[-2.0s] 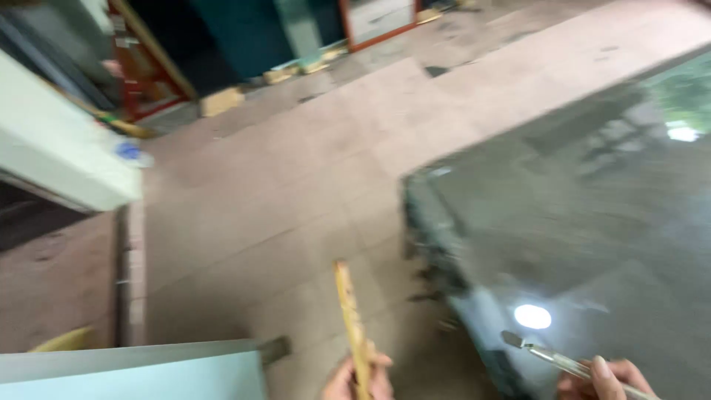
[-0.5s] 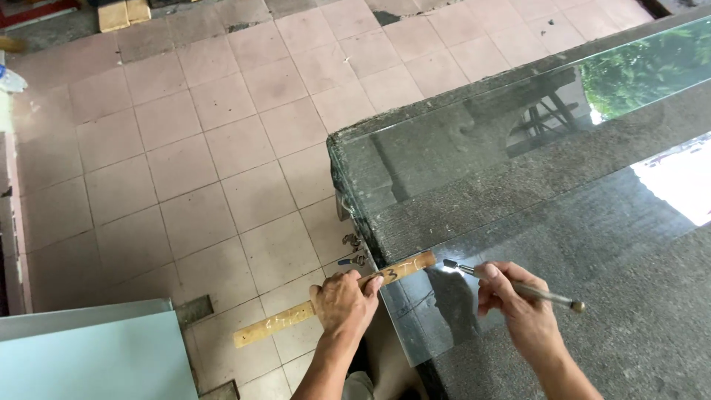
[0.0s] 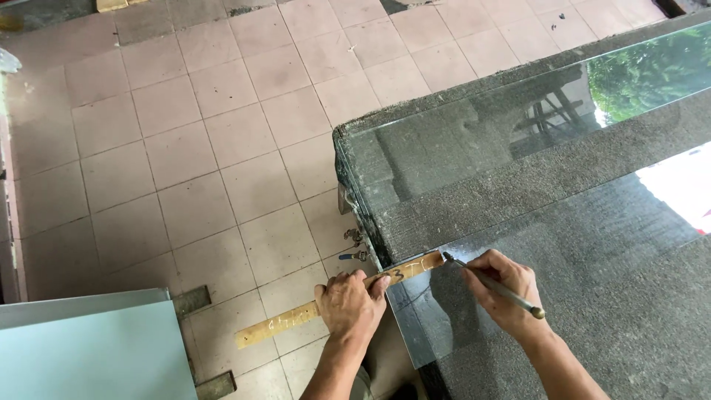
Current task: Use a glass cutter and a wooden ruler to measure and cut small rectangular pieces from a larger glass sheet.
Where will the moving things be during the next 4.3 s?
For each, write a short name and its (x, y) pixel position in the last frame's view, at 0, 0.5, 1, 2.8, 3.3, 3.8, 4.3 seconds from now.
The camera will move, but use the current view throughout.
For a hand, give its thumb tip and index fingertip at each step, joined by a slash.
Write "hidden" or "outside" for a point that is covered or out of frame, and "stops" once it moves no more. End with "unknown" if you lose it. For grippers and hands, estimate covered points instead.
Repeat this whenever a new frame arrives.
wooden ruler: (340, 300) (342, 303) (345, 303) (360, 317) (387, 343) (409, 339) (336, 298)
metal glass cutter: (494, 286) (494, 277) (493, 285) hidden hidden outside (510, 301)
long clear glass strip: (572, 247) (572, 247) (572, 247) (635, 239) stops
left hand: (387, 278)/(368, 289) (387, 281)/(368, 293) (391, 281)/(369, 289) (383, 297)/(377, 300) (412, 359)/(408, 345) (439, 312)/(429, 322) (379, 277)/(365, 286)

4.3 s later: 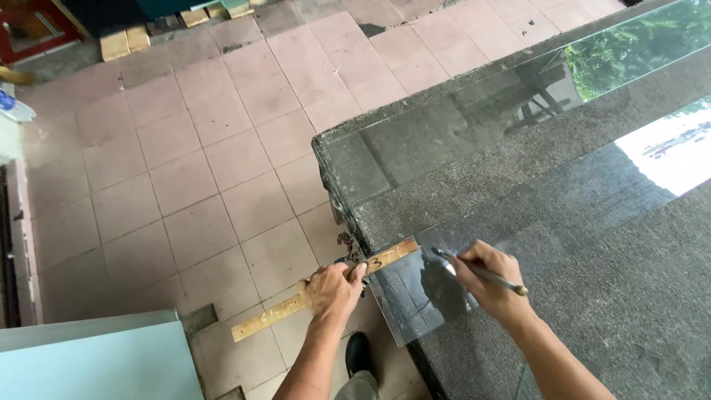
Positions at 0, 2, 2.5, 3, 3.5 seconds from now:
wooden ruler: (324, 289) hidden (448, 337) (371, 322) (333, 284)
metal glass cutter: (481, 272) hidden hidden (582, 389) (471, 258)
small rectangular glass piece: hidden hidden (520, 376) (566, 373) hidden

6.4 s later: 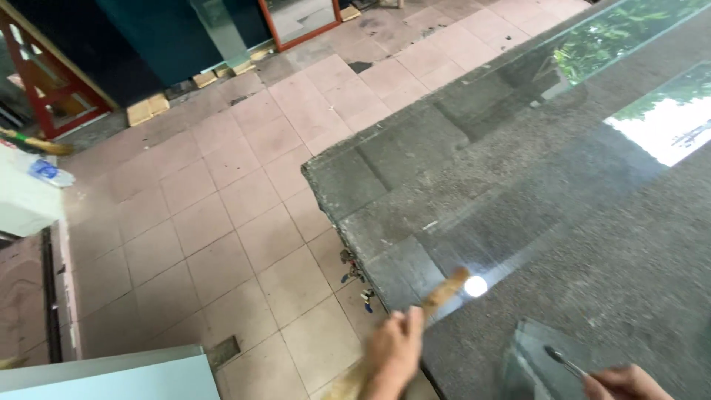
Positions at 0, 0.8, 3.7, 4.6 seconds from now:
wooden ruler: (391, 339) (332, 302) (395, 345) (327, 309)
metal glass cutter: (589, 379) (447, 254) (601, 399) (438, 262)
left hand: (417, 310)/(410, 332) (365, 277)/(353, 290) (422, 318)/(414, 337) (360, 286)/(352, 299)
right hand: (554, 378)/(561, 378) (422, 251)/(432, 256) (578, 396)/(586, 396) (415, 257)/(426, 263)

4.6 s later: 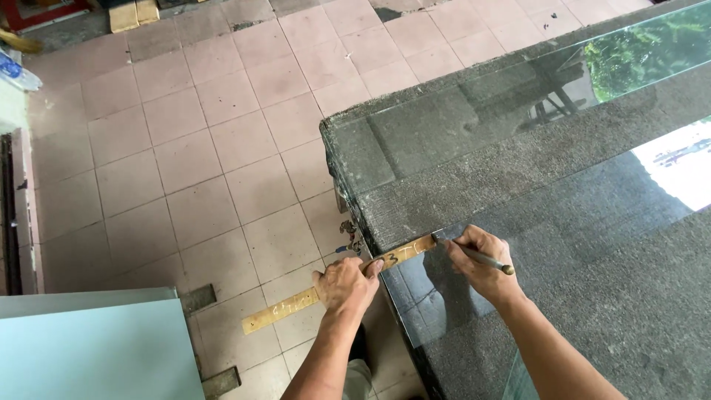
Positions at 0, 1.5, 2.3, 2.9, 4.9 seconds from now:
wooden ruler: (340, 283) (375, 317) (488, 378) (338, 286) (370, 309)
metal glass cutter: (474, 254) outside outside (512, 307) hidden
long clear glass strip: (567, 228) (603, 231) (581, 228) (581, 228) (582, 253)
left hand: (380, 265)/(367, 276) (399, 294)/(390, 298) (512, 385)/(492, 369) (374, 261)/(359, 278) (394, 285)/(383, 289)
right hand: (449, 245)/(460, 253) outside outside (484, 293)/(489, 295) unknown

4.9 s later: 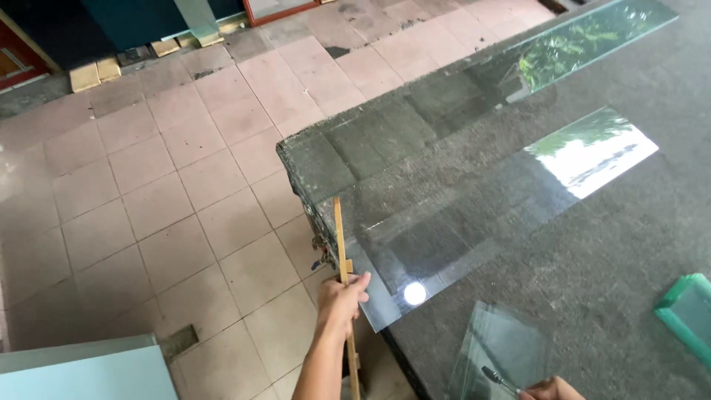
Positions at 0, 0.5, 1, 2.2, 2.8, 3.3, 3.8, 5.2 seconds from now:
wooden ruler: (347, 300) (322, 311) (416, 320) (311, 283) (337, 346) (345, 301) hidden (311, 274)
metal glass cutter: hidden hidden (571, 359) (425, 237) (465, 306) (507, 381) outside (425, 229)
long clear glass strip: (511, 211) (492, 210) stops
small rectangular glass piece: hidden (372, 293) (501, 353) (501, 353) (501, 353) (501, 353) (501, 353) hidden
left hand: (365, 273)/(357, 280) (345, 313)/(349, 316) (453, 304)/(428, 316) (347, 260)/(335, 276) (375, 316)/(361, 331) (365, 280)/(357, 289) unknown

